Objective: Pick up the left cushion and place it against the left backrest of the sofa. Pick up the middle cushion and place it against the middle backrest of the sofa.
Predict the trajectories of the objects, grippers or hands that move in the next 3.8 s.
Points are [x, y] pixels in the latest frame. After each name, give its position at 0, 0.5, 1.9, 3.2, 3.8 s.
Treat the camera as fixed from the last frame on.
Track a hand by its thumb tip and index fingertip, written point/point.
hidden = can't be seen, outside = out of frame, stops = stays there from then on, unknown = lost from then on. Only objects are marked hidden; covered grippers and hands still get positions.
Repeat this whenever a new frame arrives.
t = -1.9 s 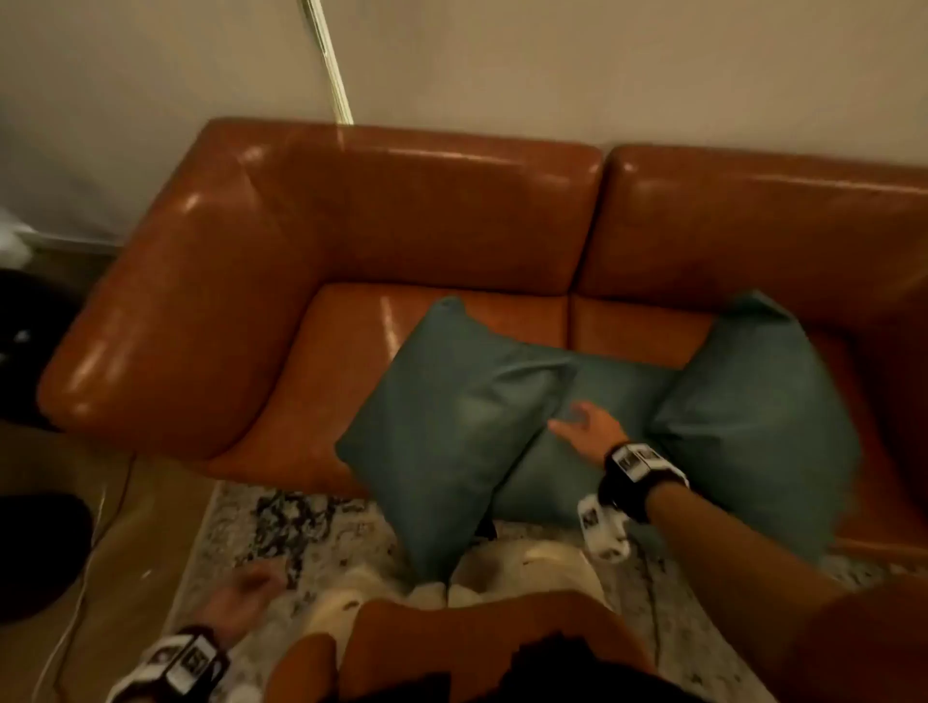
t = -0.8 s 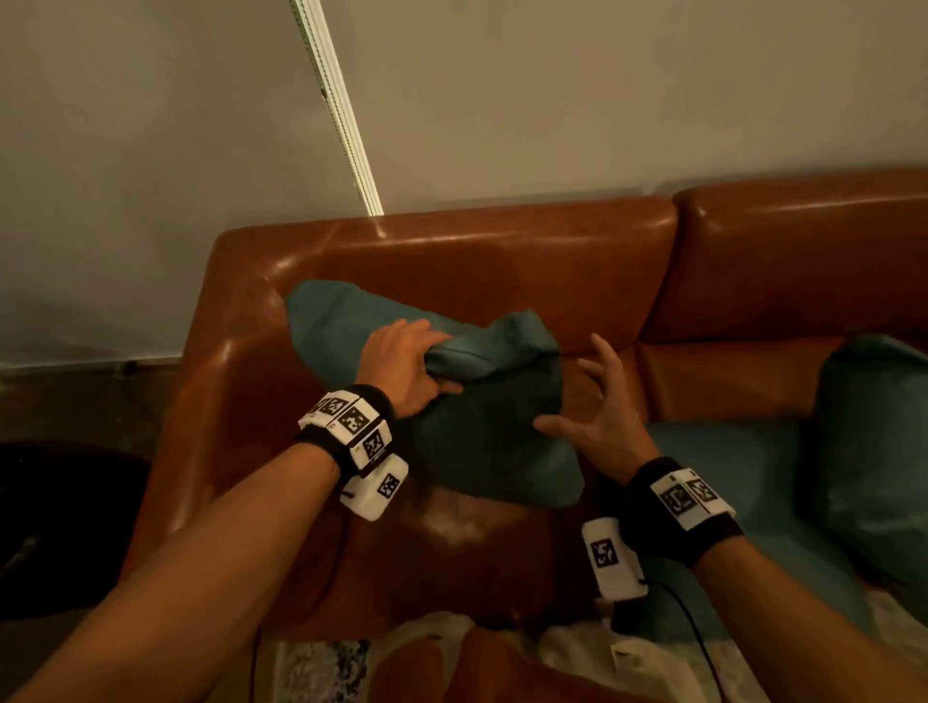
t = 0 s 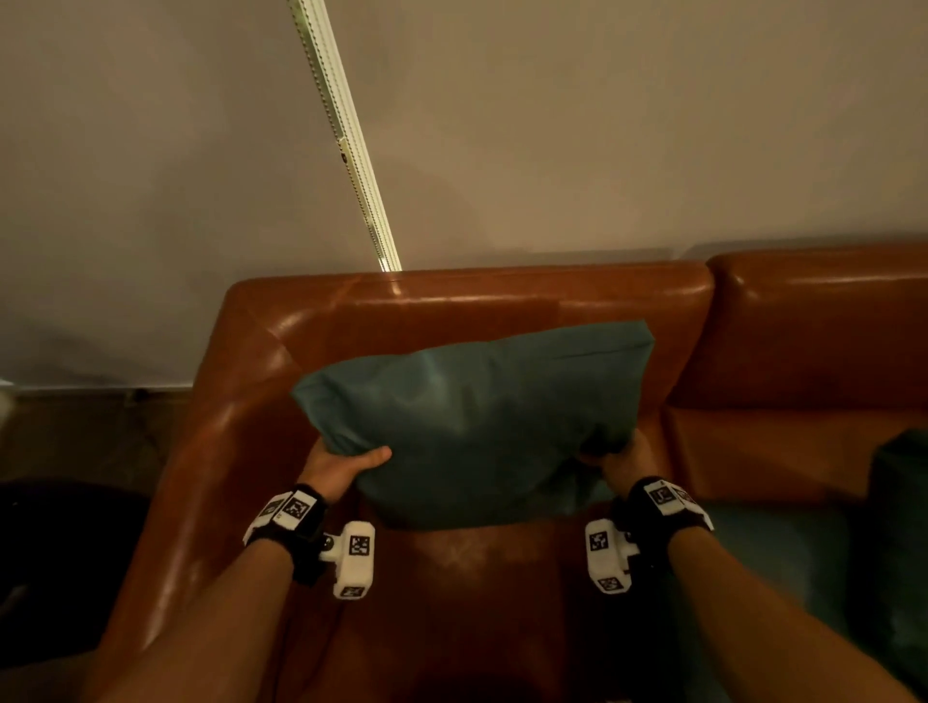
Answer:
teal square cushion: [481, 423] [472, 426] [465, 415] [446, 430] [446, 430]
teal square cushion: [768, 573] [768, 573] [768, 573] [716, 570] [760, 448]
left hand: [395, 453]/[371, 422] [412, 478]/[371, 437] [416, 458]/[376, 434] [792, 587]/[654, 472] [820, 433]/[792, 366]
right hand: [577, 451]/[590, 424] [521, 467]/[572, 418] [516, 467]/[560, 436] [784, 542]/[782, 537] [924, 398]/outside

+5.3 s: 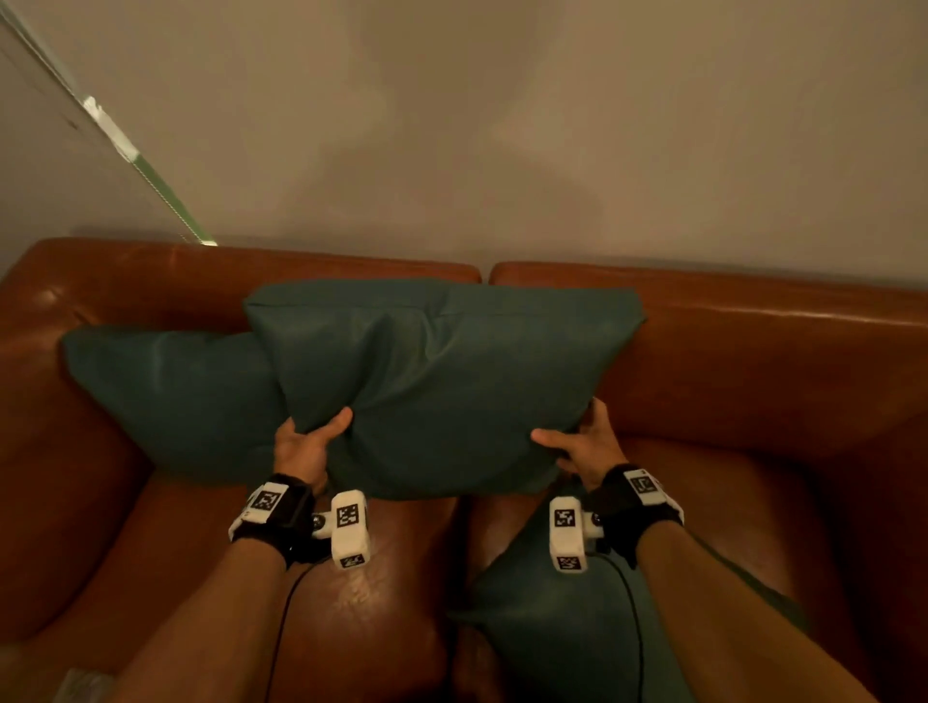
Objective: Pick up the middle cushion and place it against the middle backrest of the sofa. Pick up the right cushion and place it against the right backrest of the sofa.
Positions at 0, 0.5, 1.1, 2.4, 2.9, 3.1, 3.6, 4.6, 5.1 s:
teal square cushion: [442, 384] [471, 416] [459, 416] [391, 406] stops
teal square cushion: [594, 616] [594, 616] [594, 616] [625, 632] [633, 584] [616, 513] [701, 419] [927, 414] [774, 445]
left hand: [348, 412]/[337, 396] [401, 448]/[365, 414] [401, 437]/[367, 411] [596, 531]/[557, 476] [593, 473]/[579, 457] [535, 455]/[528, 441] [583, 458]/[566, 457] [798, 447]/[699, 395] [705, 447]/[622, 417]
right hand: [530, 437]/[569, 393] [515, 449]/[576, 405] [503, 436]/[560, 402] [634, 467]/[631, 463] [672, 443]/[663, 437] [763, 526]/[758, 539] [821, 442]/[808, 436] [877, 412]/[853, 384] [867, 464]/outside

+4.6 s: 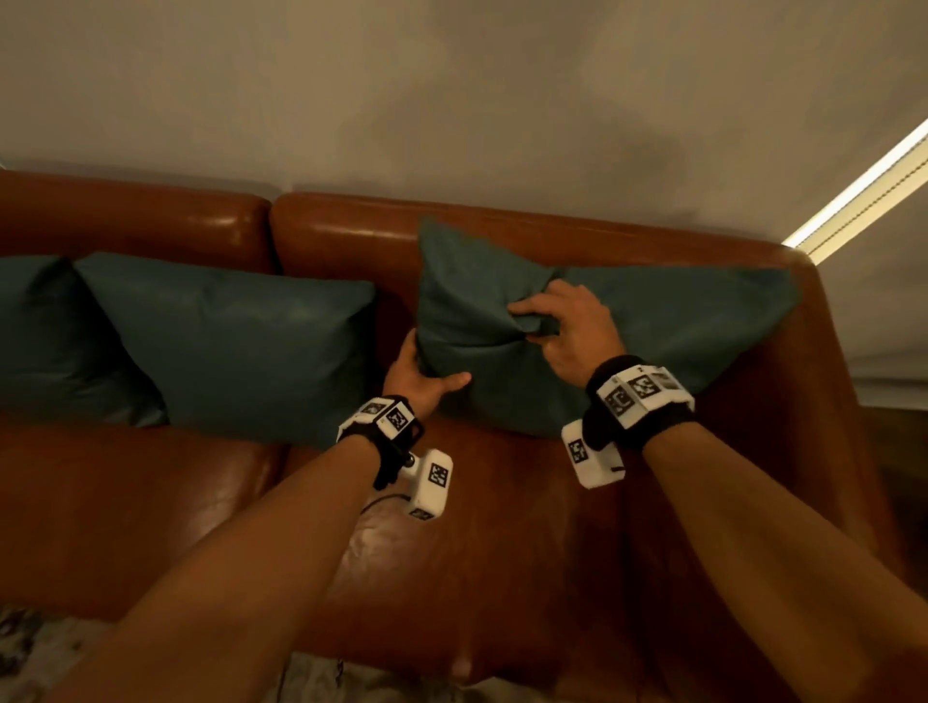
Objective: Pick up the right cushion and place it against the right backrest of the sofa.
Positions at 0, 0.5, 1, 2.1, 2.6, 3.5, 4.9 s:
teal square cushion: [580, 341] [497, 378] [496, 368] [486, 371] [490, 366] [485, 371] [539, 380]
left hand: [476, 374]/[425, 327] [426, 377]/[378, 352] [440, 399]/[375, 350] [445, 414]/[375, 404] [464, 414]/[403, 395] [414, 417]/[389, 376] [453, 430]/[405, 385]
right hand: [536, 337]/[514, 310] [565, 395]/[635, 357] [544, 402]/[590, 374] [502, 430]/[584, 428] [494, 408]/[578, 405] [554, 433]/[590, 388] [596, 454]/[645, 434]

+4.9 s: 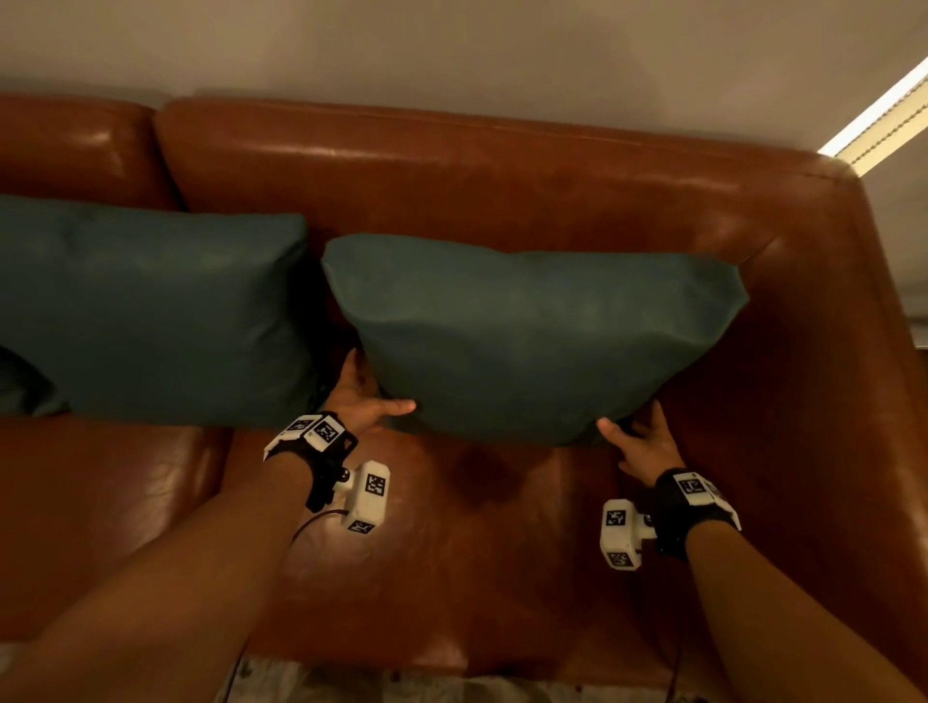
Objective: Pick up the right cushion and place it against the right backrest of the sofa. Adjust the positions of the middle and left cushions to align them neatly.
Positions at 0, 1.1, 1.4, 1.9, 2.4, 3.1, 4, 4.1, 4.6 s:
teal square cushion: [19, 386] [19, 386] [19, 386] [19, 386] [19, 386] [19, 386] [19, 386] [19, 386] outside
teal square cushion: [160, 316] [135, 307] [164, 304] [150, 301] [199, 309] [217, 311] [278, 314] stops
teal square cushion: [525, 336] [504, 349] [504, 349] [504, 349] [504, 349] [504, 349] [504, 349] [504, 349] hidden
left hand: [422, 403]/[362, 349] [48, 365]/outside [85, 339]/[27, 298] [60, 357]/[33, 315] [89, 357]/[64, 314] [78, 359]/[50, 322] outside outside outside
right hand: [596, 420]/[650, 393] [220, 376]/[315, 313] [223, 352]/[320, 292] [175, 358]/[271, 298] [188, 357]/[297, 310] [213, 365]/[321, 307] outside/[6, 386] outside outside

